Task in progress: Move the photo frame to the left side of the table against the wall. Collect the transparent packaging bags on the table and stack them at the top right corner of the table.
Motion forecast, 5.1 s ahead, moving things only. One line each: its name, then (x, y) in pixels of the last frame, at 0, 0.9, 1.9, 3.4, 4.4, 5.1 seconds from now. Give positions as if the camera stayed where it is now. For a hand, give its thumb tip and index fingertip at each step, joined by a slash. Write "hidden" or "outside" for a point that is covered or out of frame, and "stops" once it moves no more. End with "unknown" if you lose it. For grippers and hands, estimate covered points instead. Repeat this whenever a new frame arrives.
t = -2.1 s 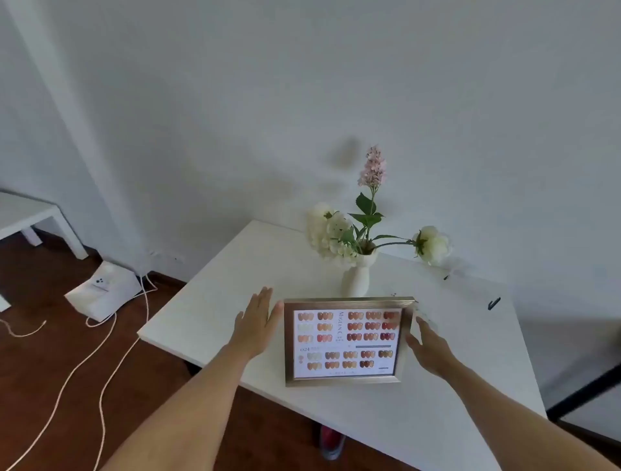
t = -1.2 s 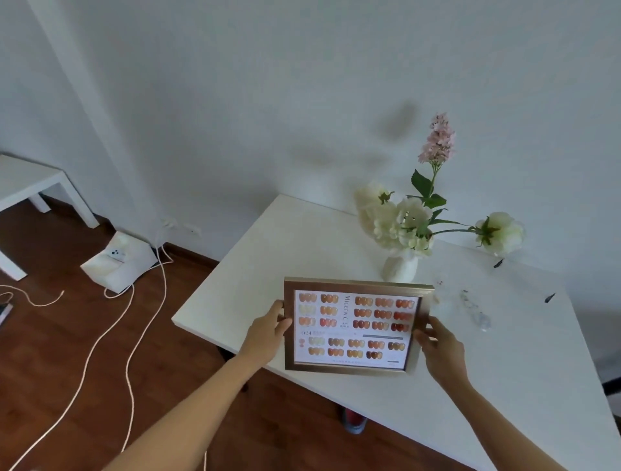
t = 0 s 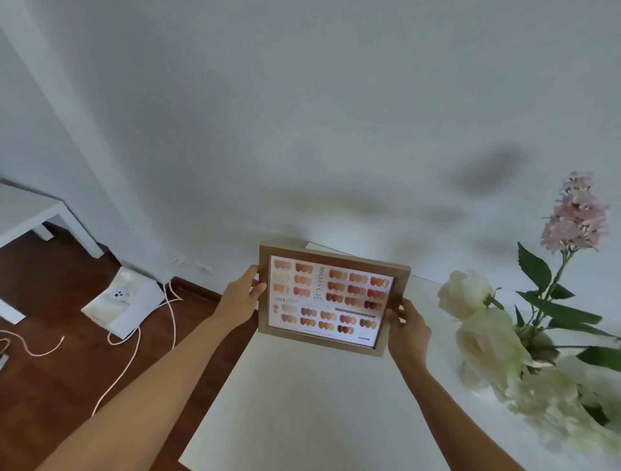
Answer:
framed nail color chart: (330, 300) (354, 238) stops
clear bag with silver pieces: outside outside outside outside (619, 456) outside
left hand: (264, 283)/(265, 273) (308, 220)/(307, 219) (312, 227)/(304, 210) outside/(534, 462) outside outside
right hand: (394, 310)/(395, 297) (402, 251)/(401, 247) (399, 259)/(411, 252) outside outside outside

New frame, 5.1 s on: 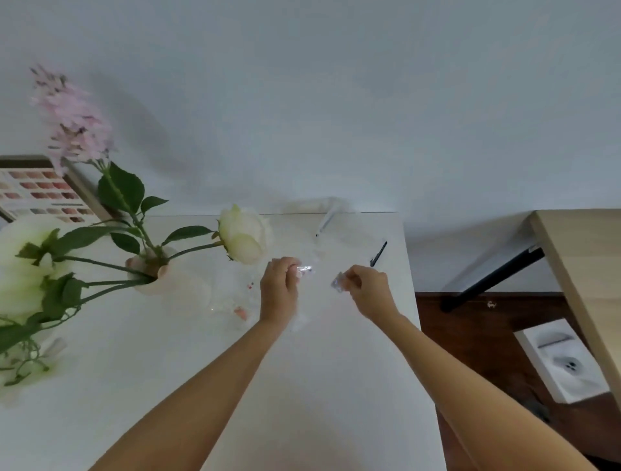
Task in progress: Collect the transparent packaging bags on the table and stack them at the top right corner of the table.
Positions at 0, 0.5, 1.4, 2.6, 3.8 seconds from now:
clear bag with tiny red item: (303, 270) (355, 220) (331, 230) (331, 230) hidden
clear bag with silver pieces: (340, 283) (369, 233) hidden hidden hidden
small shiny clear bag: (219, 307) (219, 307) hidden (261, 333) (362, 224)
small clear bag: hidden hidden hidden (311, 303) (363, 249)
left hand: (291, 266)/(298, 266) (339, 222)/(340, 221) (246, 328)/(235, 307) (240, 344)/(242, 338) (337, 224)/(348, 214)
right hand: (343, 278)/(344, 287) (379, 231)/(373, 235) (294, 308)/(298, 298) (321, 320)/(317, 327) (376, 279)/(379, 260)

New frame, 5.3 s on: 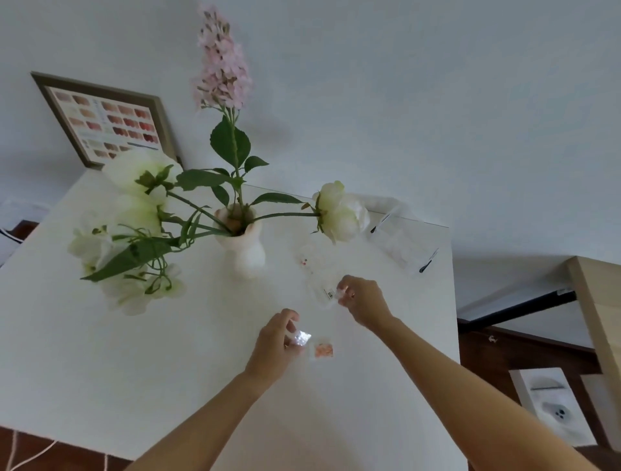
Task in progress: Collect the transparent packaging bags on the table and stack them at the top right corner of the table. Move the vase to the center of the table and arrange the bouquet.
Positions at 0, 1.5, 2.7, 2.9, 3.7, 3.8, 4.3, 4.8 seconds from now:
clear tray with black handles: (403, 240) (403, 240) (408, 227) stops
clear bag with orange pieces: (323, 350) (370, 259) (405, 232) (405, 232) (405, 232) (405, 232) hidden hidden
clear bag with dark beads: (329, 291) (429, 234) hidden hidden hidden hidden hidden hidden
clear bag with red beads: (305, 261) (305, 261) (304, 263) (318, 254) (403, 213) (410, 207) (411, 227) hidden
left hand: (298, 348)/(298, 325) (369, 259)/(371, 257) (324, 269)/(315, 253) (331, 275)/(331, 255) (397, 217)/(396, 209) (407, 208)/(402, 199) (412, 255)/(408, 242) (278, 283)/(270, 272)
right hand: (344, 300)/(340, 293) (441, 235)/(436, 233) (422, 243)/(442, 216) (423, 240)/(441, 214) (426, 238)/(443, 211) (427, 238)/(443, 211) (426, 239)/(442, 214) (383, 256)/(396, 232)

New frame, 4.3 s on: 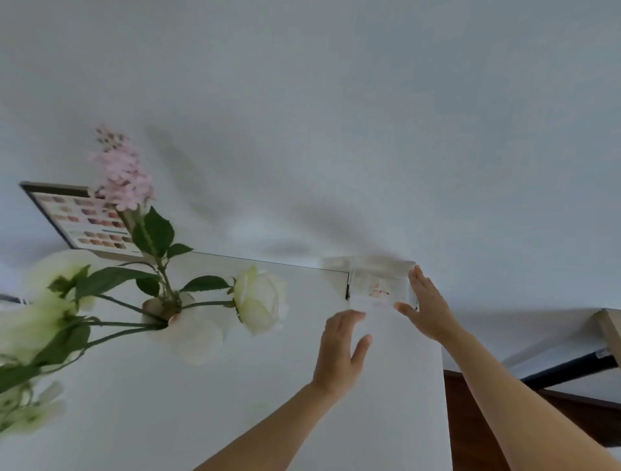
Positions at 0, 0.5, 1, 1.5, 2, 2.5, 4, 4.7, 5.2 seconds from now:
white vase with flowers: (173, 316) (173, 316) (173, 316) (195, 286) (207, 260) (202, 255) (173, 240) (166, 240) (128, 253)
left hand: (367, 331)/(364, 314) (212, 376)/(207, 361) (151, 340)/(162, 335) (188, 319)/(186, 299) (202, 285)/(202, 270) (137, 283)/(143, 271) (123, 170)/(139, 168) (130, 182)/(148, 177) (94, 216)/(116, 196)
right hand: (396, 303)/(414, 271) (337, 333)/(353, 301) (204, 338)/(211, 316) (202, 315)/(212, 300) (208, 289)/(226, 268) (257, 314)/(253, 298) (184, 203)/(188, 212) (184, 194)/(199, 193) (158, 245)/(185, 215)

